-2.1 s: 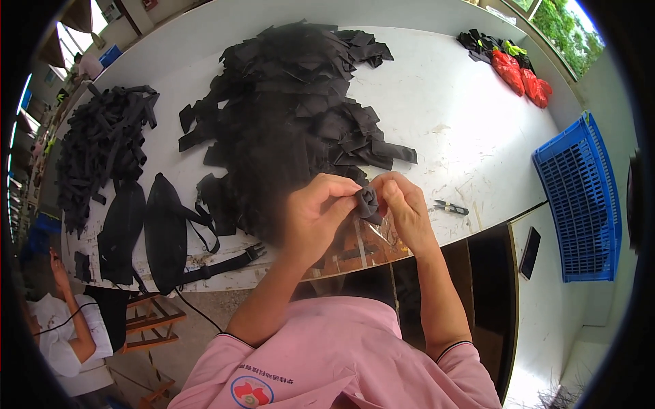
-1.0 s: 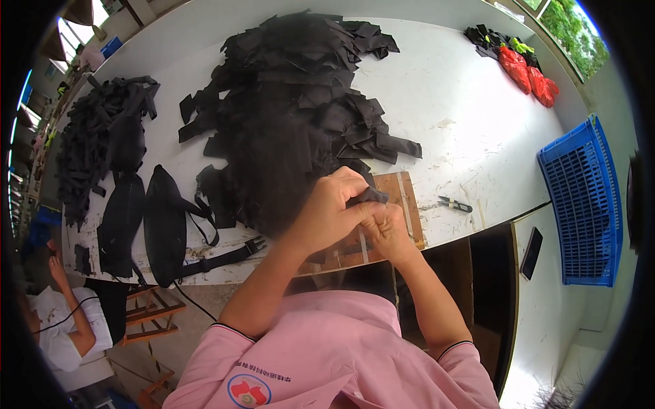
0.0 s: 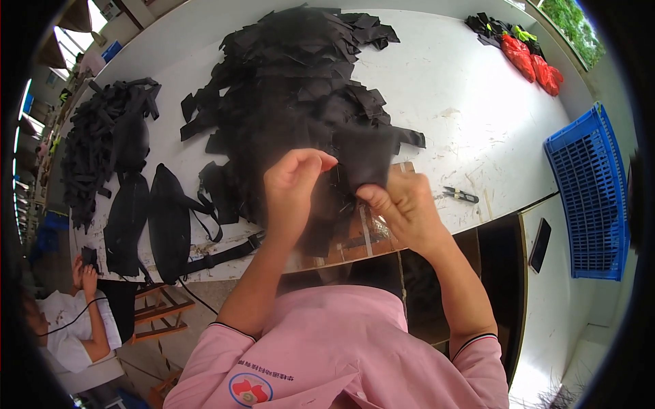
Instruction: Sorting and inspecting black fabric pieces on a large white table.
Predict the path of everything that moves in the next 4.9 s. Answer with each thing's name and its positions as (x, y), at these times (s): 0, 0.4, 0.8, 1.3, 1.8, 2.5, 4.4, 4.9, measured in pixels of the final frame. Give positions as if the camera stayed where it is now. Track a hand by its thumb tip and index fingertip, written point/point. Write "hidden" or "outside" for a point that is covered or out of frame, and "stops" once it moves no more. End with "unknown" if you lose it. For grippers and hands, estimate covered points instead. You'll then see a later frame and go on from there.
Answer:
black fabric piece: (364, 160) (459, 257) hidden hidden hidden hidden hidden hidden
black fabric piece: hidden hidden hidden (308, 209) (319, 217) (313, 223) (364, 182) (341, 170)
left hand: (317, 158)/(326, 160) (311, 165)/(294, 148) (279, 153)/(275, 157) (280, 204)/(290, 210) (296, 233)/(299, 226) (305, 232)/(299, 220) (344, 167)/(360, 154) (324, 169)/(341, 152)
right hand: (367, 188)/(385, 203) (452, 265)/(438, 282) (387, 259)/(384, 260) (307, 214)/(300, 215) (322, 215)/(315, 225) (321, 228)/(321, 217) (381, 163)/(380, 183) (362, 161)/(365, 186)

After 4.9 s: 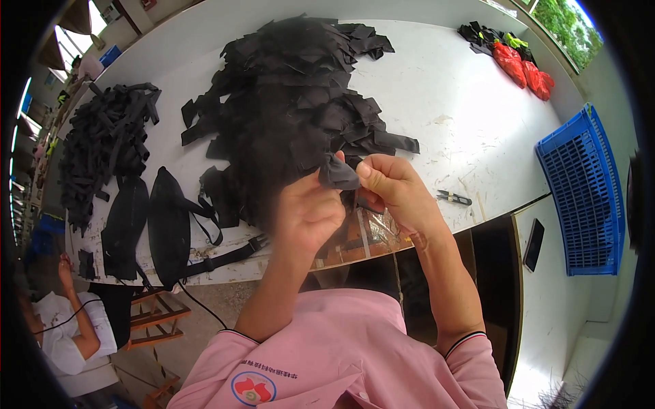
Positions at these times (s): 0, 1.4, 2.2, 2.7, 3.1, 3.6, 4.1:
black fabric piece: (339, 174) (370, 195) (344, 200) (477, 150) (425, 275) hidden hidden
left hand: (323, 174)/(339, 157) (375, 202)/(371, 194) (343, 177)/(347, 170) (301, 140)/(294, 135) (298, 139)/(292, 130) (305, 136)/(306, 136) (314, 198)/(313, 195)
right hand: (359, 165)/(362, 188) (356, 208)/(363, 209) (348, 214)/(368, 215) (448, 171)/(420, 209) (420, 279)/(425, 285) (384, 267)/(388, 271) (333, 237)/(332, 231)

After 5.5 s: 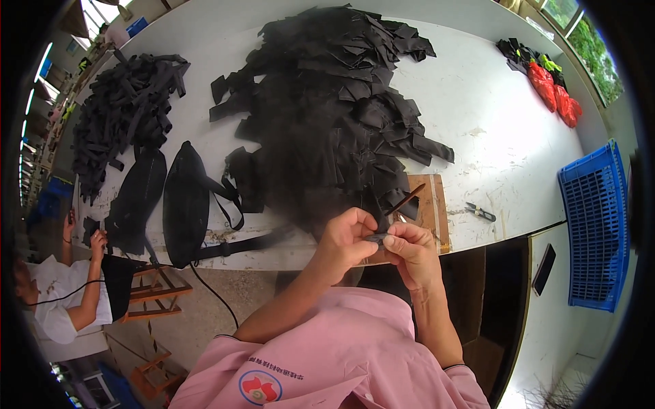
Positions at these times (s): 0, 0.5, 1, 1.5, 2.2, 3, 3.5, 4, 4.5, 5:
black fabric piece: (376, 238) (388, 269) (426, 216) (408, 199) (389, 193) (418, 205) (392, 201) (506, 213) hidden hidden
left hand: (377, 244)/(376, 229) (381, 278)/(400, 247) (416, 206)/(417, 183) (388, 187)/(406, 175) (375, 196)/(380, 182) (422, 198)/(421, 193) (381, 188)/(394, 185) (299, 185)/(294, 177) (298, 188)/(295, 188) (356, 220)/(357, 226)
right hand: (387, 239)/(387, 238) (406, 249)/(399, 250) (440, 188)/(432, 210) (413, 181)/(410, 200) (389, 212)/(408, 205) (397, 215)/(402, 216) (390, 213)/(403, 217) (505, 221)/(477, 244) (439, 264)/(428, 273) (353, 233)/(363, 212)

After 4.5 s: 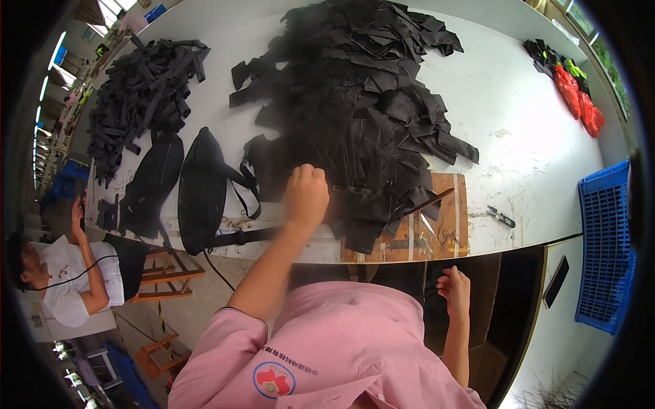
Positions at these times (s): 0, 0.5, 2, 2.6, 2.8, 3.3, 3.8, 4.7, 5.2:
black fabric piece: hidden (376, 227) (398, 217) (419, 242) (431, 227) (445, 229) (438, 209) (416, 196) (418, 204)
left hand: (320, 178)/(316, 178) (379, 217)/(380, 223) (384, 237)/(385, 220) (409, 255)/(413, 236) (418, 240)/(421, 232) (437, 211)/(460, 179) (424, 190)/(439, 163) (412, 185)/(403, 152) (411, 202)/(411, 198)
right hand: (455, 266)/(443, 273) (374, 230)/(387, 209) (399, 232)/(398, 234) (434, 237)/(425, 241) (436, 227)/(436, 233) (471, 192)/(460, 217) (450, 182)/(445, 201) (434, 178)/(429, 201) (414, 216)/(428, 219)

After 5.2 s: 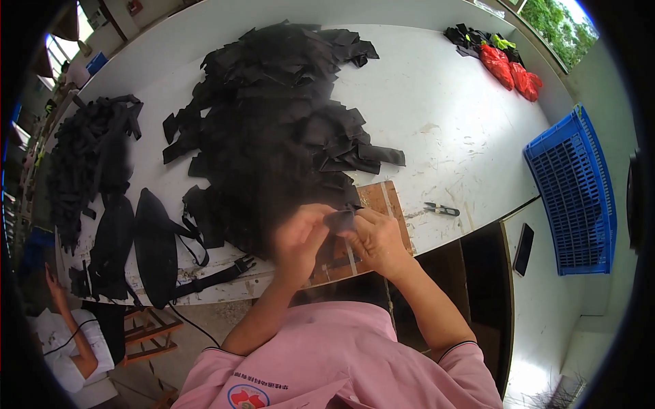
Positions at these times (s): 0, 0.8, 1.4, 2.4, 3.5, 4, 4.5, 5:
black fabric piece: (339, 223) (357, 215) (344, 220) (326, 224) hidden hidden hidden hidden
black fabric piece: hidden hidden hidden hidden (307, 229) (331, 241) (338, 254) (332, 254)
left hand: (328, 223)/(329, 220) (365, 223)/(363, 219) (335, 217)/(340, 204) (313, 208)/(317, 203) (290, 221)/(295, 217) (316, 254)/(324, 254) (330, 257)/(327, 255) (322, 256)/(317, 247)
right hand: (340, 234)/(355, 233) (341, 235)/(346, 232) (340, 234)/(352, 233) (337, 234)/(351, 235) (325, 278)/(334, 251) (331, 255)/(341, 255) (336, 264)/(351, 264) (342, 256)/(342, 251)

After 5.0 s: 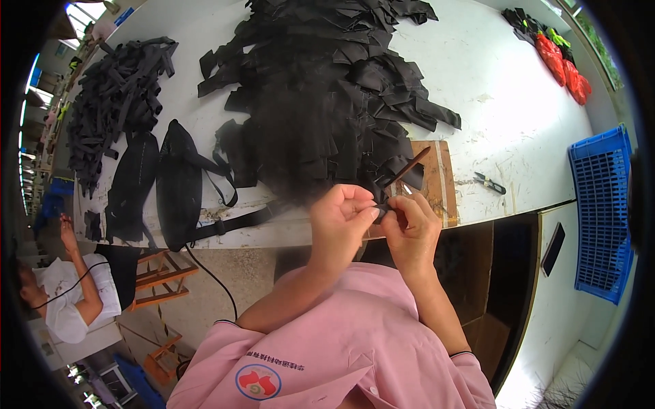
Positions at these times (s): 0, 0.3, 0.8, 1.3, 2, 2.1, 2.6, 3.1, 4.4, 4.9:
black fabric piece: (381, 208) (374, 203) (397, 209) (401, 159) (402, 171) (397, 172) (391, 155) (409, 160) (389, 170) (410, 126)
left hand: (369, 208)/(366, 197) (364, 211)/(366, 196) (387, 211)/(391, 196) (379, 146)/(395, 134) (386, 167)/(393, 147) (383, 167)/(386, 149) (381, 160)/(381, 153) (422, 180)/(415, 168) (387, 146)/(394, 138) (344, 148)/(347, 140)
right hand: (390, 212)/(391, 206) (386, 212)/(383, 213) (415, 202)/(408, 208) (417, 141)/(414, 162) (407, 150)/(404, 170) (406, 155)/(401, 173) (392, 180)/(412, 172) (399, 182)/(401, 184) (388, 184)/(407, 189) (412, 170)/(425, 184)

